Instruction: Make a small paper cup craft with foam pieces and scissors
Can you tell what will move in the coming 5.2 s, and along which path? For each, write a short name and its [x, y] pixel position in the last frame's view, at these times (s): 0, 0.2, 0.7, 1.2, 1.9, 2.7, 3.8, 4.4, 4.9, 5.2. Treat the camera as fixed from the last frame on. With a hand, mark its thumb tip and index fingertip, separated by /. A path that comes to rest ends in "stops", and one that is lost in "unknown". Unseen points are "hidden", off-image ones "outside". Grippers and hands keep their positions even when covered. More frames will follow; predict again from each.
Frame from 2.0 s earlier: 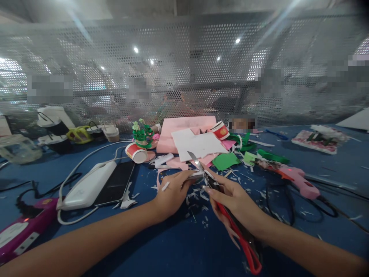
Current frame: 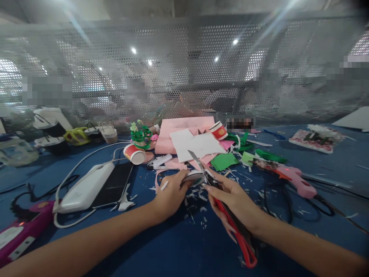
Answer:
round white paper cup base: [194, 178] [194, 179] [194, 178] [194, 179] [194, 178] [192, 174] [191, 171] [189, 172] stops
left hand: [189, 180]/[192, 178] [189, 181]/[193, 177] [189, 180]/[195, 175] [190, 182]/[198, 176] [191, 182]/[195, 176] [189, 179]/[187, 177] [191, 177]/[190, 169] [191, 178]/[190, 170] stops

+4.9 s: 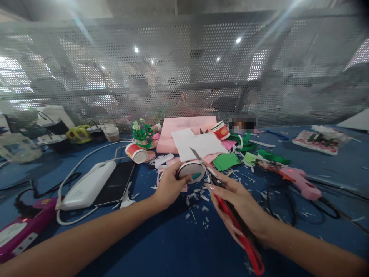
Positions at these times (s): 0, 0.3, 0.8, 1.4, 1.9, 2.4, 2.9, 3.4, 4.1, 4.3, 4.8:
round white paper cup base: [191, 172] [192, 174] [192, 175] [192, 175] [194, 179] [194, 178] [195, 176] [193, 175] [194, 177] [193, 176] [192, 175]
left hand: [192, 178]/[192, 170] [190, 179]/[193, 172] [189, 180]/[193, 177] [187, 179]/[191, 176] [190, 182]/[194, 181] [189, 183]/[193, 181] [191, 179]/[193, 174] stops

